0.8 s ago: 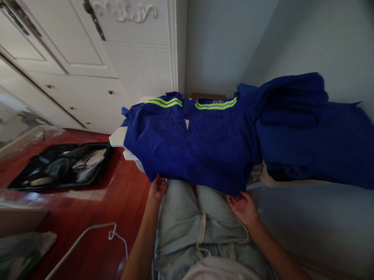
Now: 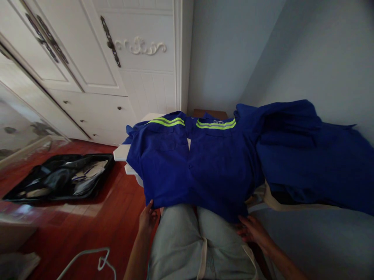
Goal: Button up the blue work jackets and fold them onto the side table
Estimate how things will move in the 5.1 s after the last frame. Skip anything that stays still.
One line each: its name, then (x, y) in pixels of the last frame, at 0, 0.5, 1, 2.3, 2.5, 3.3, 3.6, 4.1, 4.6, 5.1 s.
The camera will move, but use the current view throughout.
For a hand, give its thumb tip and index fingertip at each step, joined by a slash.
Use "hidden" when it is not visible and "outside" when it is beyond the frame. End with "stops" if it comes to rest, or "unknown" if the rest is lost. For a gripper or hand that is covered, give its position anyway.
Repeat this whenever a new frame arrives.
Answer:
blue work jacket with reflective stripes: (191, 166) (191, 163) (191, 162) (188, 161) (188, 161) (191, 159) stops
left hand: (154, 201)/(151, 206) (152, 177)/(151, 175) (186, 145)/(185, 144) (185, 145)/(185, 137) (190, 144)/(189, 137) (188, 145)/(185, 137) (187, 145)/(183, 137) (186, 145)/(184, 138) stops
right hand: (236, 216)/(240, 219) (221, 175)/(215, 176) (195, 144)/(189, 144) (189, 145)/(185, 146) (189, 146)/(185, 146) (187, 143)/(184, 143) (185, 141)/(182, 141) (188, 145)/(183, 141) stops

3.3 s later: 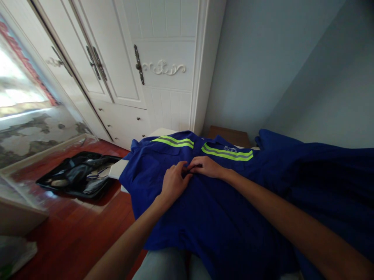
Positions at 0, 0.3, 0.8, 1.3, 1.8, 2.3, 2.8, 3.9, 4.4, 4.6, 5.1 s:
right hand: (190, 171)/(187, 170) (187, 169)/(184, 168) (191, 173)/(186, 167) (192, 169)/(188, 169) (194, 171)/(189, 170) (194, 170)/(188, 169) (197, 167)/(194, 166) (193, 176)/(189, 171) stops

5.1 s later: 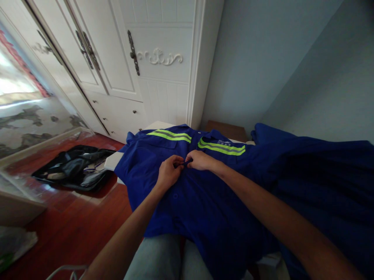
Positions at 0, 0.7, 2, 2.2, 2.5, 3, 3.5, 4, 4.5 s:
right hand: (189, 166)/(185, 164) (190, 164)/(183, 163) (185, 159)/(183, 161) (184, 160)/(182, 161) (184, 159)/(183, 161) (184, 159)/(183, 161) (186, 164)/(183, 164) (188, 160)/(185, 161) (186, 153)/(186, 151)

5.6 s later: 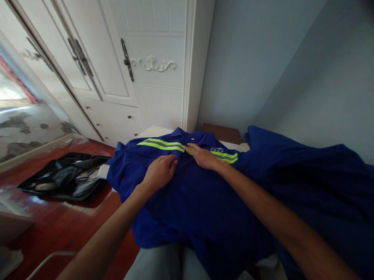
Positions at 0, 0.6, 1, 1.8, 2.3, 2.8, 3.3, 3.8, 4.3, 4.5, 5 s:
left hand: (177, 161)/(177, 157) (183, 153)/(183, 153) (182, 150)/(182, 152) (180, 152)/(181, 155) (180, 155)/(183, 156) (178, 153)/(181, 155) (179, 151)/(182, 156) (179, 156)/(181, 158) (178, 156)/(183, 157) (179, 156)/(183, 157) (182, 157)/(186, 150)
right hand: (197, 156)/(183, 147) (191, 155)/(188, 154) (182, 154)/(180, 148) (185, 155)/(183, 158) (192, 151)/(190, 152) (184, 156)/(184, 155) (184, 157)/(182, 153) (184, 157)/(182, 155) (186, 154)/(183, 156) (186, 153)/(185, 155) (186, 152)/(186, 155)

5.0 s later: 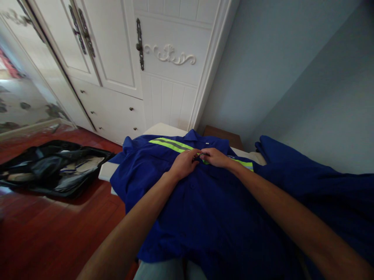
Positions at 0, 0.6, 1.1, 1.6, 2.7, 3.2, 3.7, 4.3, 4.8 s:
blue work jacket with reflective stripes: (193, 195) (192, 195) (191, 194) (190, 194) (192, 194) (193, 192) (194, 192) (196, 192) (194, 184)
left hand: (197, 162)/(201, 154) (196, 159)/(198, 153) (196, 157)/(200, 156) (198, 160)/(200, 153) (170, 146)/(166, 139) (129, 132)/(125, 144) unknown
right hand: (200, 156)/(199, 159) (201, 162)/(199, 162) (203, 159)/(199, 159) (199, 157)/(197, 155) (218, 152)/(220, 145) (230, 151)/(233, 138) unknown

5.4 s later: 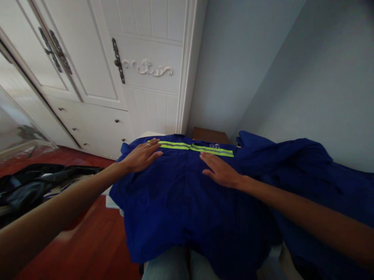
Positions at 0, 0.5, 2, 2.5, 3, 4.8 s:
blue work jacket with reflective stripes: (188, 184) (187, 188) (188, 188) (192, 193) (192, 193) (178, 183)
left hand: (160, 154)/(162, 145) (160, 179)/(162, 163) (157, 255)/(150, 260) (155, 239)/(150, 225) (173, 190)/(168, 178) (201, 166)/(194, 160)
right hand: (204, 172)/(200, 157) (227, 208)/(216, 186) (227, 265)/(232, 274) (248, 264)/(235, 245) (222, 217)/(218, 195) (309, 134)/(310, 139)

